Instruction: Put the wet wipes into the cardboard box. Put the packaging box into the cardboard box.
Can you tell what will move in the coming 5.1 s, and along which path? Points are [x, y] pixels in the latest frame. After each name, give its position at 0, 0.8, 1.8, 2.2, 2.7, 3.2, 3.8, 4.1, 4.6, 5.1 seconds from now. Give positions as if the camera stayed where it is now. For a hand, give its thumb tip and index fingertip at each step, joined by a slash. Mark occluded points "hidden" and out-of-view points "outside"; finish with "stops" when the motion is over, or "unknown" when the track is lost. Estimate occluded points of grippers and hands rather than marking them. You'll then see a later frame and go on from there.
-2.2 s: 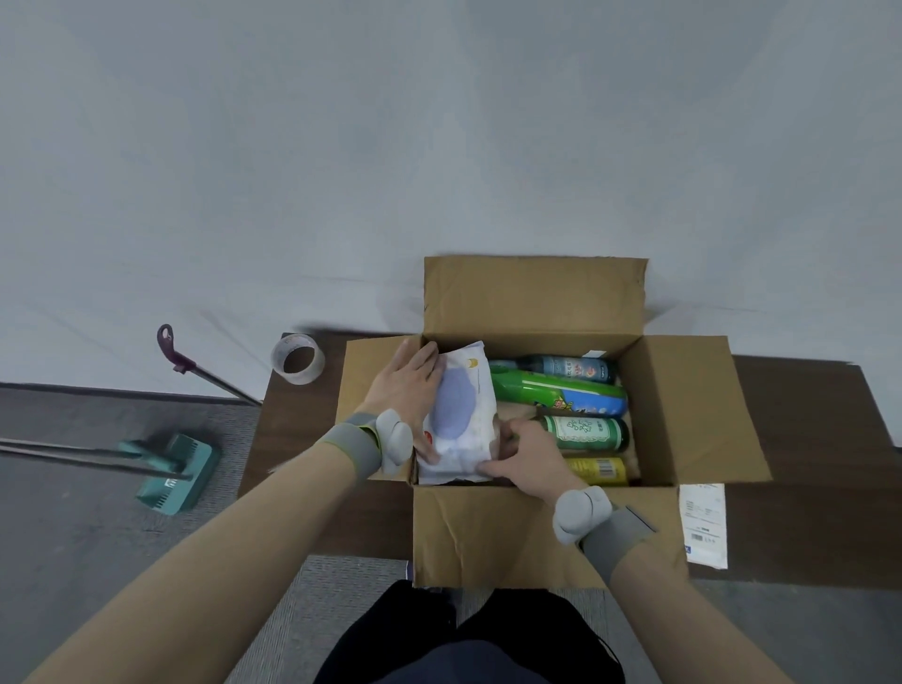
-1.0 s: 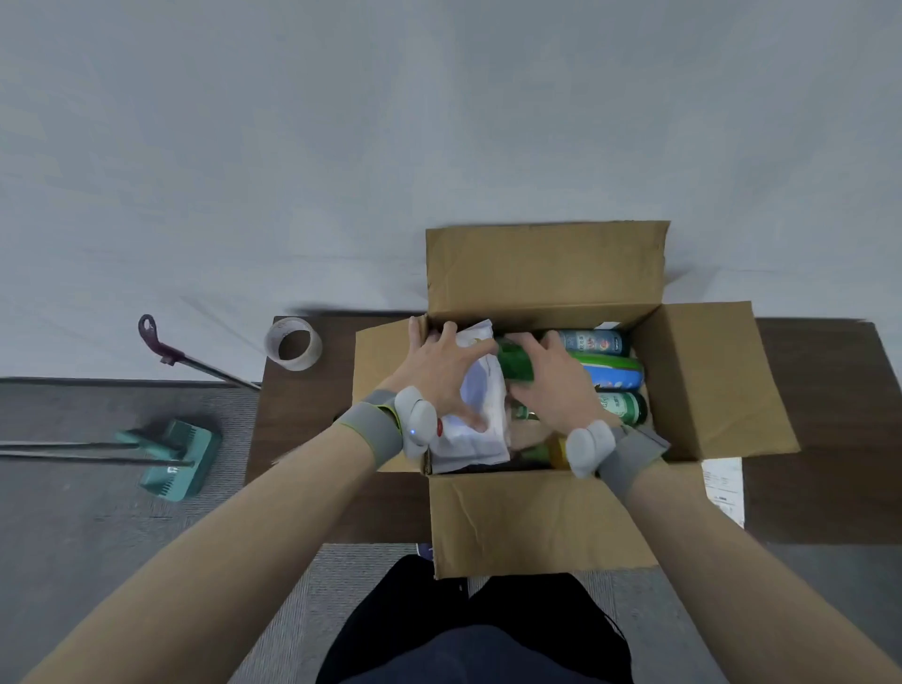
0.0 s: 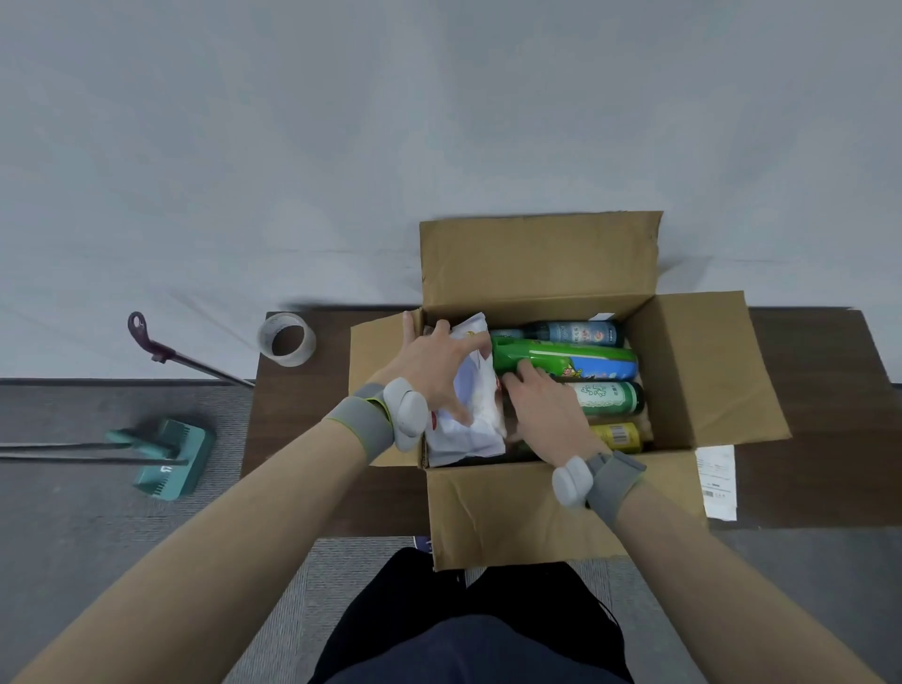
brown cardboard box: [541, 392] [561, 397] [592, 384] [574, 379] [566, 384] [553, 387] [538, 386] stops
white packaging box with small yellow logo: [717, 481] [717, 481] [718, 414] [717, 408] [723, 413] [741, 429] [885, 354] outside [692, 319] [664, 365]
white earphone box with blue logo: hidden hidden hidden hidden hidden [711, 433] [824, 358] [857, 287] [645, 333] [626, 368]
white packaging box with yellow label: hidden hidden hidden hidden hidden [747, 430] [879, 389] outside [693, 357] [632, 378]
left hand: [473, 425]/[483, 357] [582, 364]/[566, 353] [733, 357]/[727, 377] [725, 359]/[706, 378] [729, 381]/[713, 390] [722, 394]/[711, 397] [725, 401]/[710, 393] [728, 399]/[716, 394] [579, 347]/[593, 362] [602, 358]/[600, 374]
right hand: [523, 411]/[513, 390] [694, 324]/[691, 328] [671, 445]/[738, 414] [680, 417]/[730, 414] [691, 456]/[744, 402] [710, 469]/[761, 400] [807, 391]/[891, 318] [825, 320]/outside [625, 362]/[677, 297] [605, 375]/[670, 345]

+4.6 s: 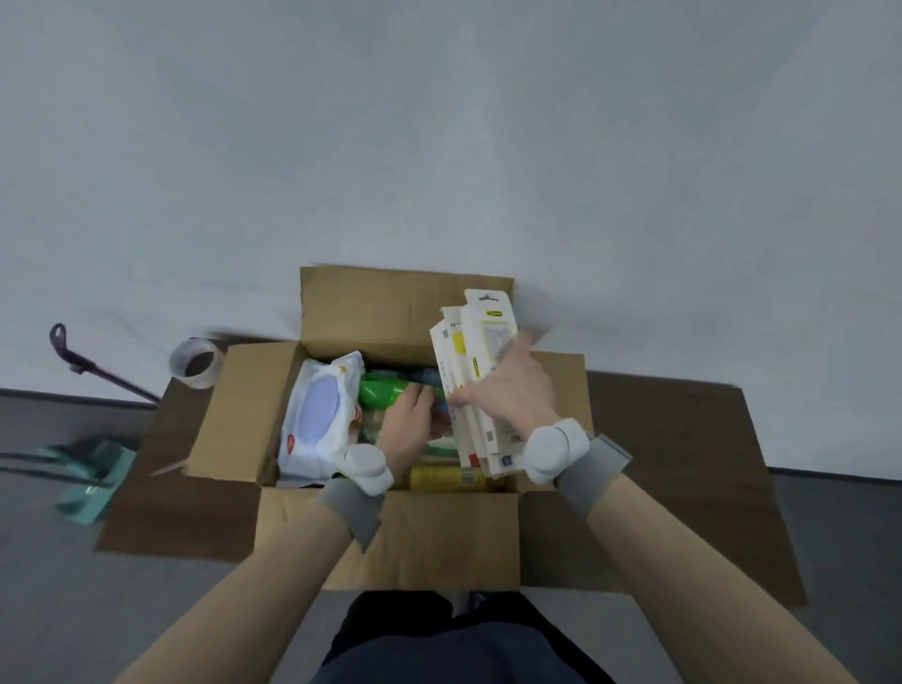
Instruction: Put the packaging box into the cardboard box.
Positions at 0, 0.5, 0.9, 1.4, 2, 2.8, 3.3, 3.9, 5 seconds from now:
white packaging box with small yellow logo: [496, 367] [485, 409] [482, 414] [512, 381] [505, 381] [422, 402] [409, 409] [391, 399] [375, 415]
white earphone box with blue logo: [471, 378] [458, 408] [457, 415] [488, 406] [483, 393] [396, 413] [410, 415] [427, 417] [426, 414]
white packaging box with yellow label: [455, 392] [457, 422] [451, 424] [475, 418] [475, 416] [486, 411] stops
left hand: [428, 388]/[438, 403] [451, 401]/[455, 417] [456, 394]/[447, 415] [486, 435]/[452, 412] [473, 434]/[451, 434] [409, 375]/[400, 392] [405, 378]/[387, 369] [386, 363]/[381, 356] [372, 384]/[380, 354]
right hand: [447, 401]/[504, 350] [441, 415]/[504, 393] [451, 404]/[505, 401] [480, 377]/[537, 372] [473, 376]/[532, 372] [410, 384]/[455, 387] [398, 412]/[441, 391] [418, 409]/[438, 387] [393, 433]/[394, 375]

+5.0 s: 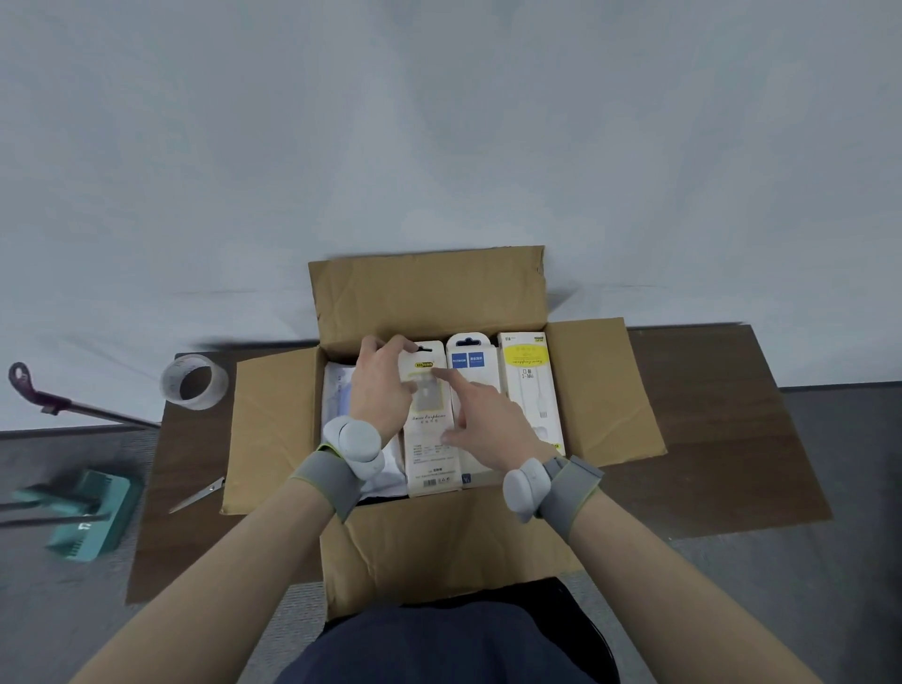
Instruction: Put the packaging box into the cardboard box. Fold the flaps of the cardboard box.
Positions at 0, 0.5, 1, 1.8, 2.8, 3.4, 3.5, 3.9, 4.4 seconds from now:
brown cardboard box: [440, 420] [440, 420] [447, 429] [479, 456] [469, 458] [484, 484] [485, 484] [473, 463] [450, 439]
left hand: [410, 382]/[413, 349] [374, 354]/[368, 343] [315, 382]/[251, 380] [349, 434]/[311, 394] [427, 616]/[438, 472] [442, 544]/[412, 451] [437, 514]/[408, 443] [414, 461]/[381, 415] [392, 459]/[387, 407]
right hand: [443, 432]/[433, 369] [538, 387]/[538, 372] [574, 393]/[616, 375] [626, 441]/[656, 374] [557, 578]/[535, 467] [566, 520]/[556, 466] [561, 502]/[566, 453] [547, 452]/[580, 398] [525, 433]/[534, 377]

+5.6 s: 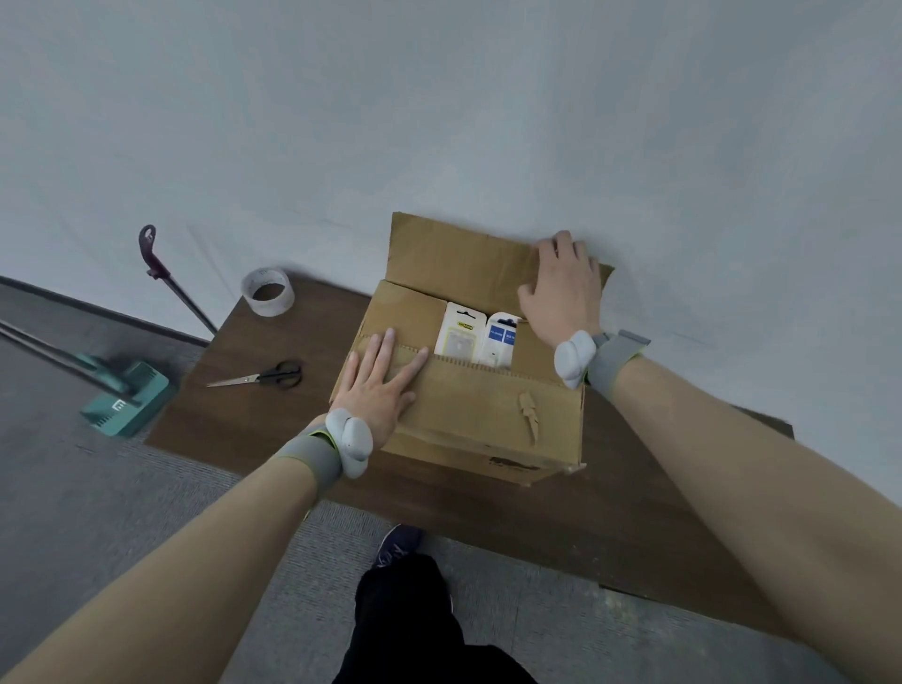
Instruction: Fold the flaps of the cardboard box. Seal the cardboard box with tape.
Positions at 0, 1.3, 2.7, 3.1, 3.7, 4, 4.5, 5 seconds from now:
roll of clear tape: [268, 290] [268, 290] [267, 284] [280, 272] [331, 262] [359, 249] [382, 249] [433, 254]
left hand: [410, 386]/[421, 341] [410, 391]/[419, 347] [295, 299]/[276, 291] [290, 277]/[285, 272] [331, 260]/[330, 261] [361, 244]/[359, 249] [388, 230]/[381, 240] [436, 252]/[408, 273]
right hand: [535, 285]/[543, 260] [508, 377]/[507, 368] [439, 329]/[443, 341] [437, 327]/[441, 338] [420, 317]/[431, 317] [373, 259]/[388, 245] [403, 240]/[407, 246] [468, 220]/[466, 222]

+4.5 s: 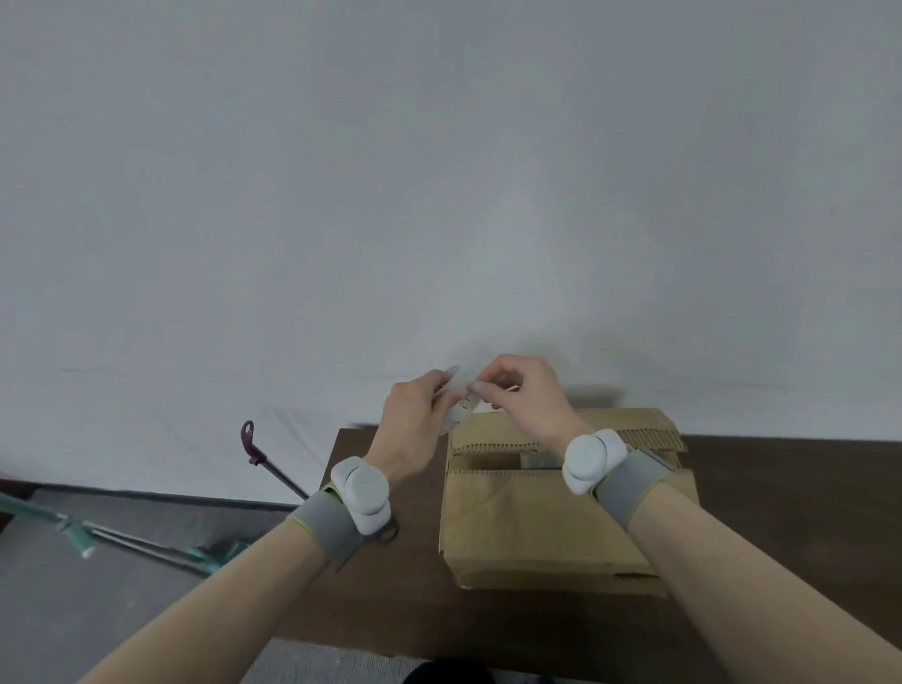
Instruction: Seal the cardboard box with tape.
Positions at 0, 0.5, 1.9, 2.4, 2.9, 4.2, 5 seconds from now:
roll of clear tape: [457, 399] [509, 394] [550, 462] [566, 478] [550, 471] [588, 472] [596, 474]
left hand: [458, 383]/[453, 390] [508, 393]/[490, 418] [582, 426]/[553, 436] [575, 437]/[542, 452] [571, 422]/[538, 442] [574, 437]/[558, 448] [573, 437]/[558, 450]
right hand: [473, 386]/[477, 390] [523, 355]/[522, 357] [728, 386]/[732, 396] [740, 431]/[740, 442] [729, 459]/[729, 467] [706, 490]/[707, 495] [695, 520]/[690, 488]

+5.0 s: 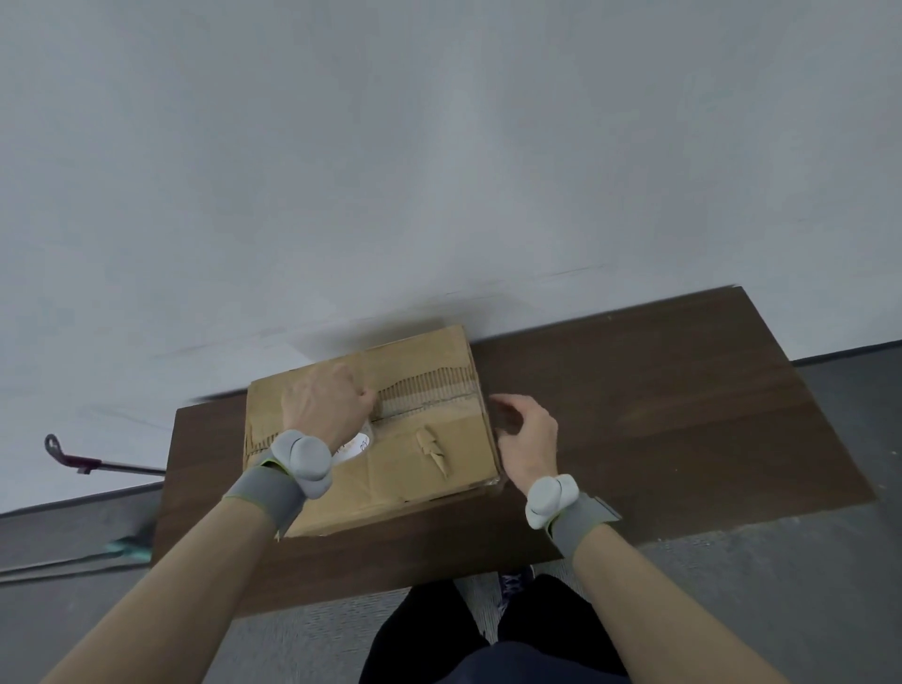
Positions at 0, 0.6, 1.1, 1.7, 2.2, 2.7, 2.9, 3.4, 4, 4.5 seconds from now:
roll of clear tape: [347, 437] [336, 438] [325, 415] [251, 447] [176, 449] [178, 455] [182, 450] [184, 465] stops
left hand: [359, 385]/[342, 405] [359, 368]/[327, 415] [361, 393]/[321, 414] [261, 419]/[232, 439] [224, 426]/[191, 445] [198, 431]/[179, 444] [206, 429]/[175, 449] [202, 443]/[173, 463] [204, 441]/[175, 464] [206, 438]/[168, 458]
right hand: [500, 431]/[496, 399] [435, 413]/[432, 409] [432, 406]/[428, 403] [430, 405]/[428, 402] [433, 404]/[428, 401] [372, 425]/[363, 421] [356, 428]/[346, 426] [290, 443]/[280, 442] [352, 438]/[405, 391] [329, 455]/[382, 407]

